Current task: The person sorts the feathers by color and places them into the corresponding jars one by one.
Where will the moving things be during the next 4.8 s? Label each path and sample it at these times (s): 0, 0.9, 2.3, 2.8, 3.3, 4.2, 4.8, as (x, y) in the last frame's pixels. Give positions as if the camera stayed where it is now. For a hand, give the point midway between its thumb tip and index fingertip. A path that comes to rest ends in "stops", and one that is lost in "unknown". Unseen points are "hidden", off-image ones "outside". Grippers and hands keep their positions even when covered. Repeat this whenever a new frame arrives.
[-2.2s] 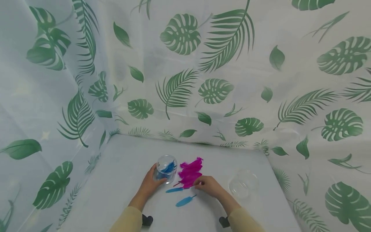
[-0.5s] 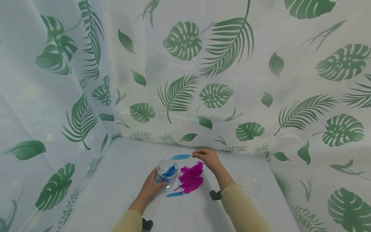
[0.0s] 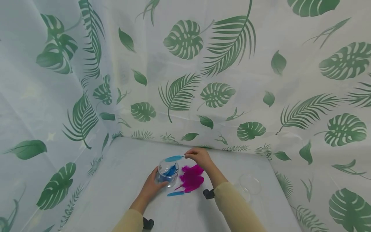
blue feather: (174, 159) (168, 173) hidden hidden hidden hidden hidden
slim blue feather: (176, 193) (176, 193) (177, 195) (187, 176) (183, 159) (169, 172) hidden
right hand: (191, 155) (178, 168) (193, 193) (202, 178) (198, 160) (177, 169) (241, 164)

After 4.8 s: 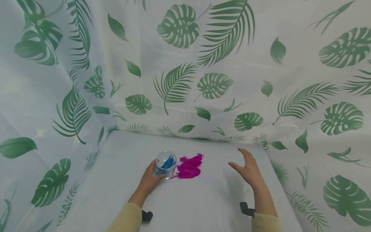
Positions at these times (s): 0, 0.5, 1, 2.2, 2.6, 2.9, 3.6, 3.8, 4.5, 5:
clear jar with blue feathers: (165, 165) (165, 165) (165, 165) (153, 167) stops
clear jar for magenta feathers: (243, 178) (242, 177) (226, 177) stops
small magenta feather: hidden hidden hidden hidden hidden hidden hidden hidden (190, 167) (214, 163)
left hand: (168, 167) (168, 166) (168, 166) (159, 173) (185, 178) (182, 176) (181, 177) (181, 177) (188, 165) (210, 156)
right hand: (238, 155) (255, 173) (237, 174) stops

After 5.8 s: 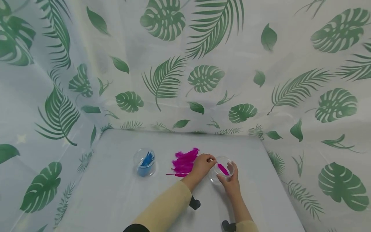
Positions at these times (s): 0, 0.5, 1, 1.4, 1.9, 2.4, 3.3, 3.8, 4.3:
small magenta feather: (223, 169) (216, 172) (216, 172) (216, 172) (216, 172) (216, 172) (216, 172) hidden hidden
broad magenta feather: (186, 168) (186, 168) (186, 168) (183, 168) (184, 169) (187, 168) (210, 149) (223, 166) (216, 175)
left hand: (222, 161) (199, 150) (180, 168) (179, 173) (177, 170) (179, 166) (202, 145) (219, 159) (219, 159)

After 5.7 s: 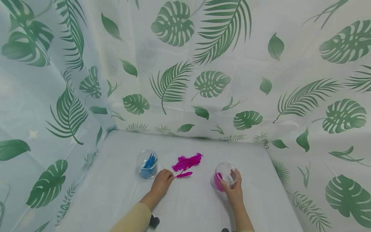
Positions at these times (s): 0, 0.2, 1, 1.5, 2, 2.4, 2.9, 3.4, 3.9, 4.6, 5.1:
narrow magenta feather: (184, 175) (185, 177) (184, 176) (187, 178) (190, 167) (215, 159) (226, 176) hidden hidden hidden hidden
left hand: (180, 177) (181, 177) (180, 180) (183, 181) (189, 166) (210, 156) (225, 169) (216, 157) (184, 161) (181, 167) (181, 165)

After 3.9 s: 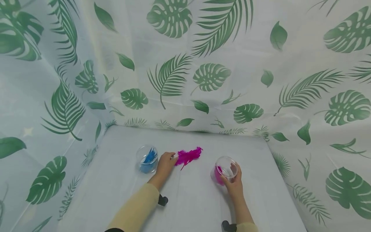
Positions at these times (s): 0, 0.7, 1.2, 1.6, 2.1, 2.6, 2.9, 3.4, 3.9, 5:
fluffy broad magenta feather: (185, 159) (185, 160) (184, 158) (187, 157) (200, 145) (222, 158) (228, 166) (221, 172) stops
left hand: (184, 156) (181, 161) (181, 159) (183, 158) (196, 143) (220, 152) (227, 161) (227, 162) (193, 155) (189, 166)

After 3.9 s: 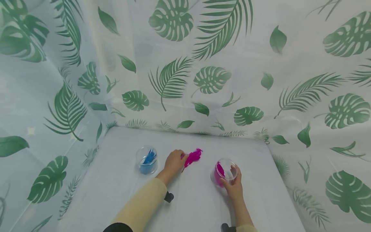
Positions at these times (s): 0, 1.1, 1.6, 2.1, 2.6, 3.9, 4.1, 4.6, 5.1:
slender magenta feather: hidden (193, 160) (194, 164) (210, 152) (225, 168) hidden hidden hidden hidden
left hand: (193, 157) (189, 168) (191, 163) (206, 148) (224, 160) (188, 156) (189, 160) (187, 159) (188, 156)

